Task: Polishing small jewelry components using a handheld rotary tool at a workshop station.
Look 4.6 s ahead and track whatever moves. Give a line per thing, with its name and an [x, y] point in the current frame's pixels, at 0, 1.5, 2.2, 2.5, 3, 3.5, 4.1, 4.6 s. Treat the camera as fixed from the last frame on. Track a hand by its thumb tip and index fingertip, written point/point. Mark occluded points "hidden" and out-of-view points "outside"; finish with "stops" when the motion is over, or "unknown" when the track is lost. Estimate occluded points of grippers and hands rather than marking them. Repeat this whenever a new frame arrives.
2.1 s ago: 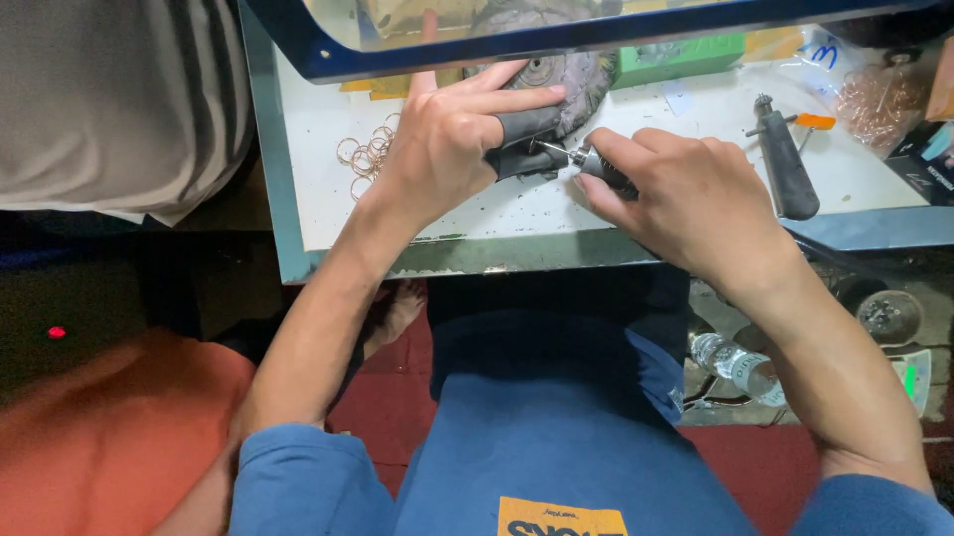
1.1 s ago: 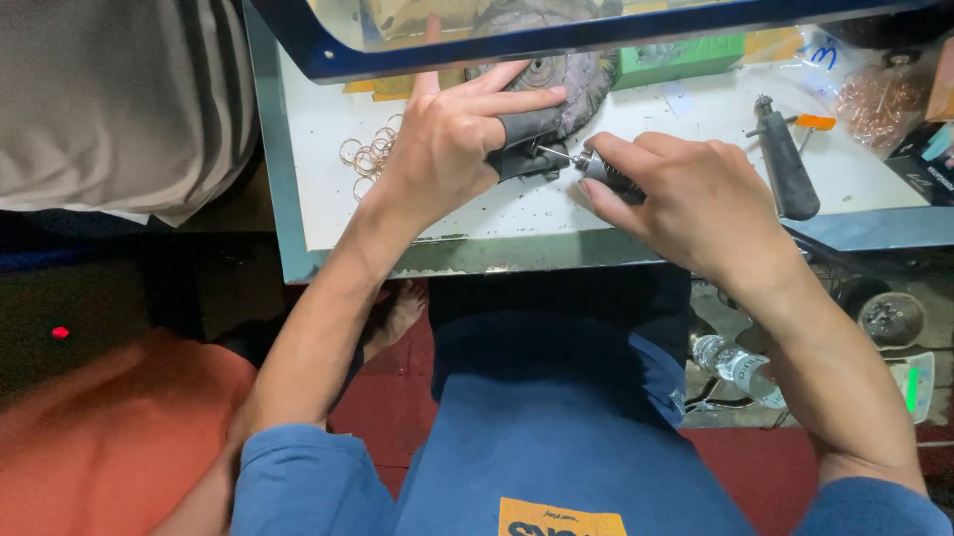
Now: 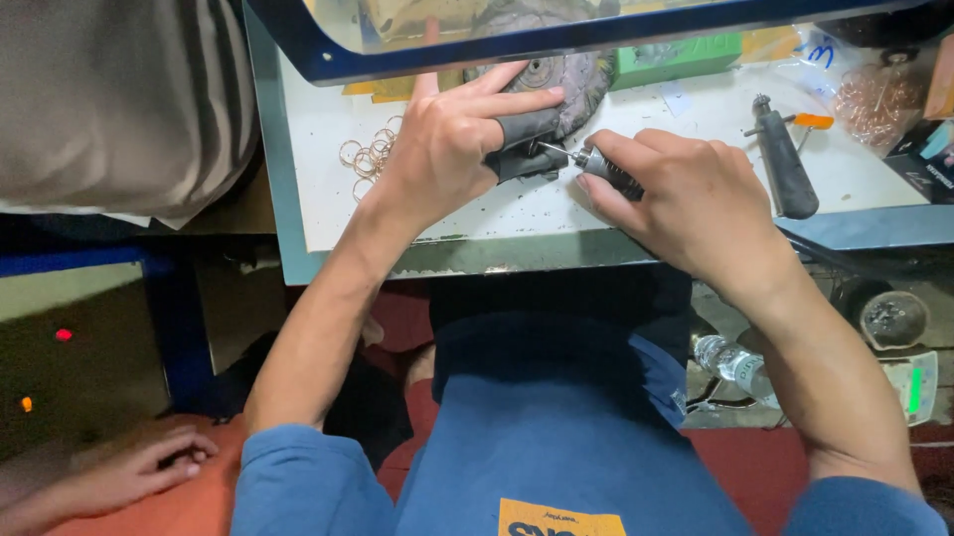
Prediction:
handheld rotary tool: [608, 171] [668, 191] [681, 199] [690, 221] [716, 366] [744, 304] hidden hidden
left hand: [478, 146]/[477, 180] [467, 135]/[457, 181] [377, 215]/[384, 236] [402, 195]/[290, 132] [394, 253]/[334, 237] [405, 222]/[302, 143] [342, 207]/[300, 144] [334, 215]/[279, 151]
right hand: [585, 187]/[602, 151] [642, 190]/[657, 150] [656, 194]/[669, 155] [666, 223]/[676, 167] [699, 377]/[692, 336] [751, 314]/[743, 327] [702, 218]/[713, 174] [672, 300]/[670, 291]

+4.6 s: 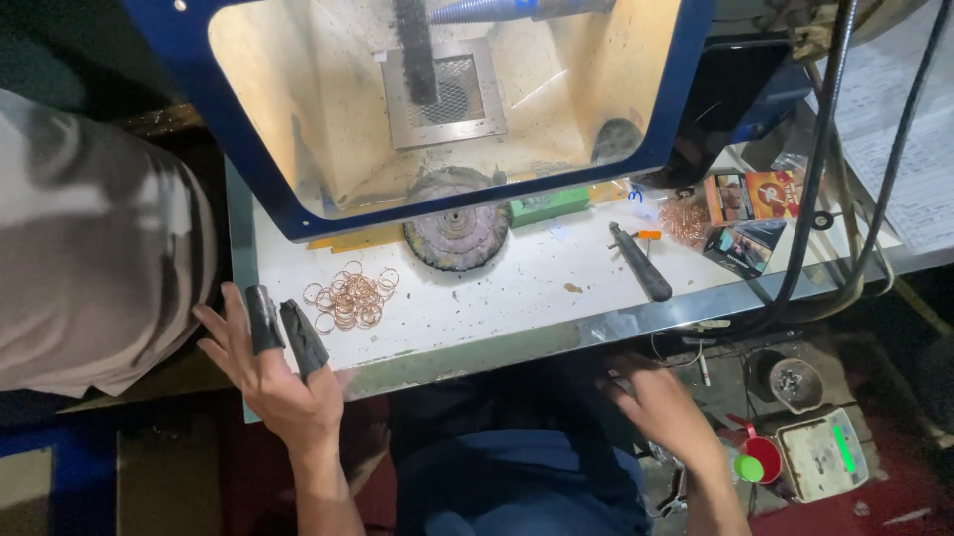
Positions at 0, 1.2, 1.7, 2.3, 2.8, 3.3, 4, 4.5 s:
grey cloth buffing wheel: [455, 220] [455, 220] [455, 220] [455, 220] [455, 220] [455, 220] [449, 209] [439, 124]
black-handled chuck key: [641, 264] [644, 269] [643, 269] hidden hidden [653, 230] [667, 248] [667, 248]
left hand: [302, 345]/[260, 296] [310, 326]/[285, 304] [306, 313]/[276, 299] [310, 313]/[287, 297] [315, 323]/[287, 295] [301, 318]/[270, 288] [295, 346]/[300, 348] [296, 331]/[293, 324]
right hand: [604, 388]/[602, 382] [633, 265]/[635, 251] [635, 266]/[635, 249] [514, 202]/[499, 149] [559, 184]/[532, 175] [651, 268]/[633, 249] [461, 272]/[462, 138] [493, 132]/[473, 134]

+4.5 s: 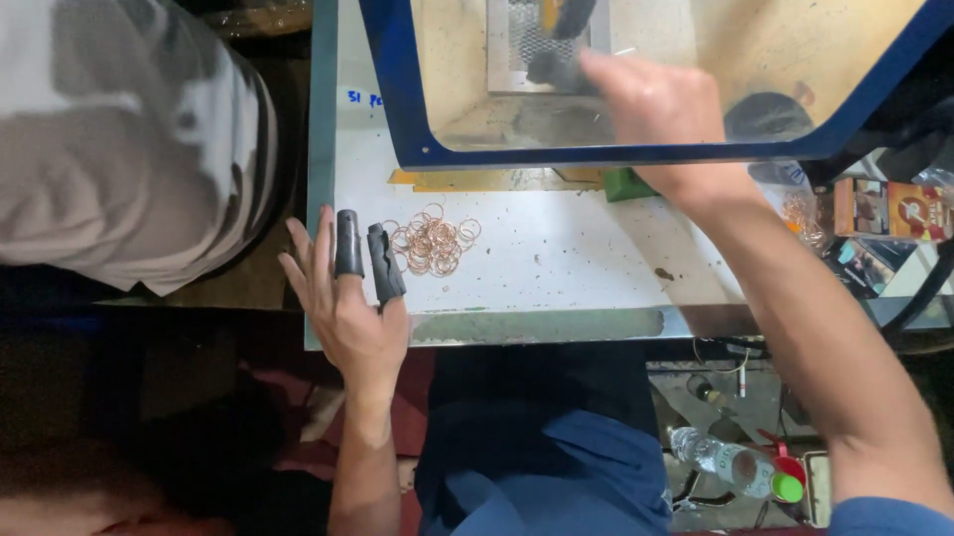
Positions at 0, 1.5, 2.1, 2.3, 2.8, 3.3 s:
pile of copper rings: [432, 243] [432, 243] [484, 248] [486, 245] [487, 246] [512, 247]
grey cloth buffing wheel: [559, 69] [596, 109] [591, 110] [602, 109] [591, 111] [554, 171]
left hand: [372, 268]/[368, 261] [420, 207]/[409, 176] [434, 207]/[470, 235] [438, 206]/[454, 159] [440, 207]/[459, 158] [466, 193]/[478, 143]
right hand: [618, 87]/[595, 86] [638, 133]/[620, 109] [630, 127]/[620, 114] [640, 128]/[628, 107] [626, 130]/[621, 115] [561, 232]/[547, 212]

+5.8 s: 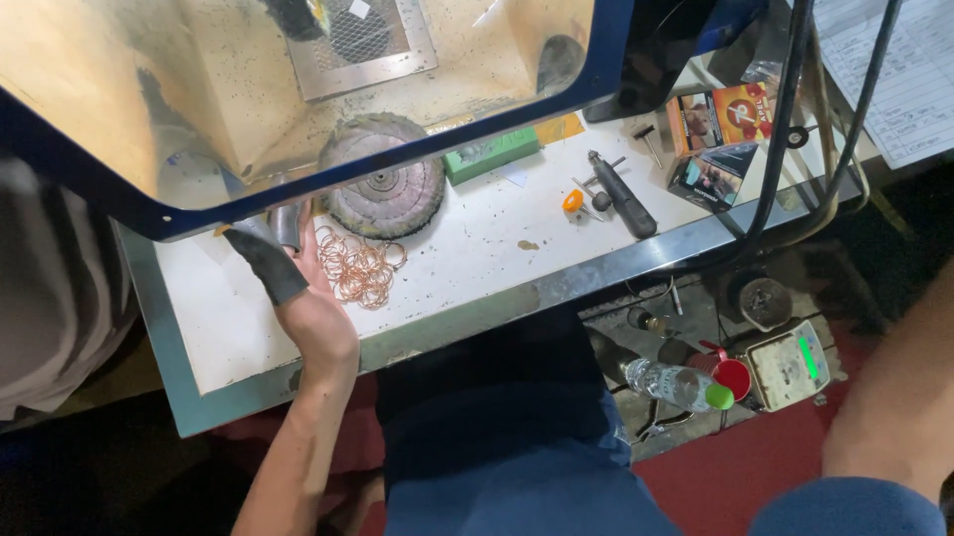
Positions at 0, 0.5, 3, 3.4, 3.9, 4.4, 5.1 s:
clear bag of copper rings: hidden hidden [744, 158] [643, 95] [659, 114] [647, 120] [647, 120]
left hand: [251, 269]/[241, 202] [245, 251]/[259, 188] [251, 251]/[257, 190] [254, 253]/[259, 195] [267, 249]/[272, 196] [227, 257]/[257, 196] [200, 332]/[108, 249]

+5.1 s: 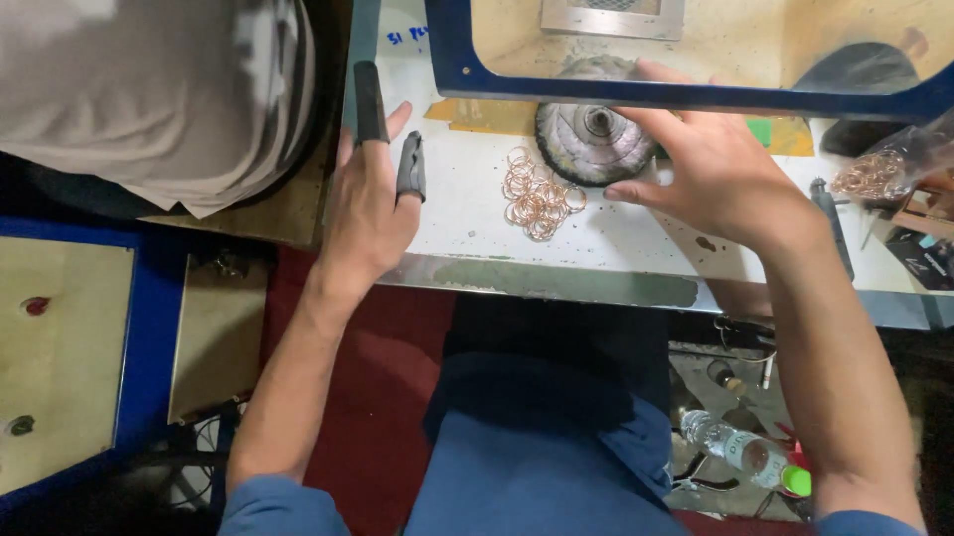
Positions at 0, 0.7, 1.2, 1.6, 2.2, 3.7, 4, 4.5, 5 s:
empty clear plastic bag: hidden hidden hidden hidden [392, 27] [593, 279] [569, 277] [545, 255] [557, 198]
left hand: [389, 193]/[369, 84] [397, 149]/[401, 92] [387, 177]/[374, 119] [402, 133]/[359, 84] [402, 67]/[365, 55] [536, 254]/[547, 234] [544, 256]/[548, 238] [550, 266]/[535, 218] [498, 210]/[480, 177]
right hand: [617, 198]/[618, 112] [792, 211]/[785, 205] [750, 169]/[746, 202] [543, 167]/[539, 162] [554, 170]/[554, 164] [675, 265]/[664, 265] [629, 272]/[606, 261] [609, 241]/[575, 227] [588, 209]/[578, 156]

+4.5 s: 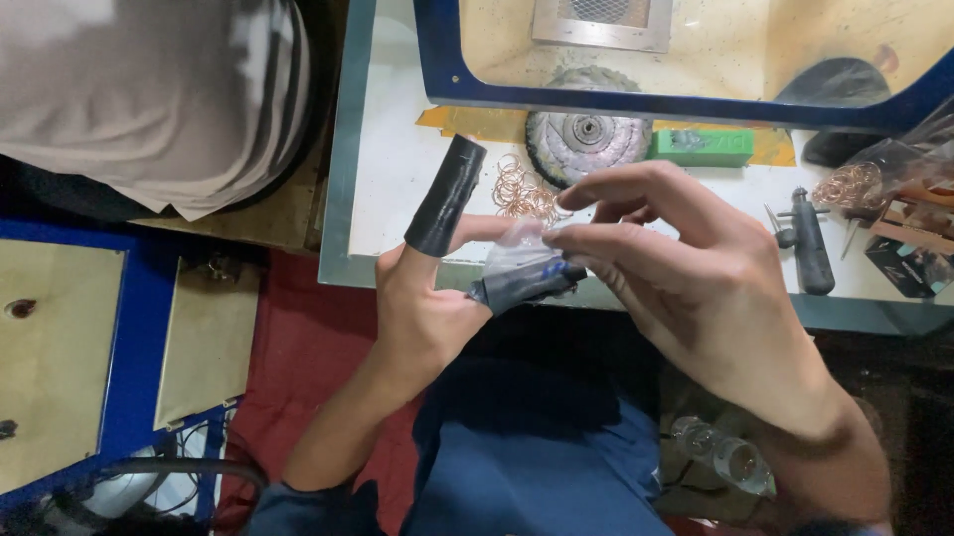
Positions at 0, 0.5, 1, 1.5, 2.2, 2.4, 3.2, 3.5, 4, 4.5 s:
empty clear plastic bag: [525, 261] [536, 206] [403, 62] hidden hidden hidden hidden hidden hidden hidden
left hand: [531, 272]/[516, 225] [479, 216]/[460, 184] [344, 31]/outside [355, 64]/[359, 66] [600, 323]/[608, 294] [591, 330]/[565, 257] [423, 9]/outside outside [404, 46]/outside [378, 49]/outside
right hand: [586, 247]/[552, 234] [565, 217]/[554, 165] [650, 258]/[647, 230] [697, 267]/[697, 249] [639, 248]/[630, 213] [664, 249]/[660, 215] [675, 269]/[680, 215] [663, 256]/[659, 222] [697, 198]/[703, 167] [703, 180]/[698, 138]

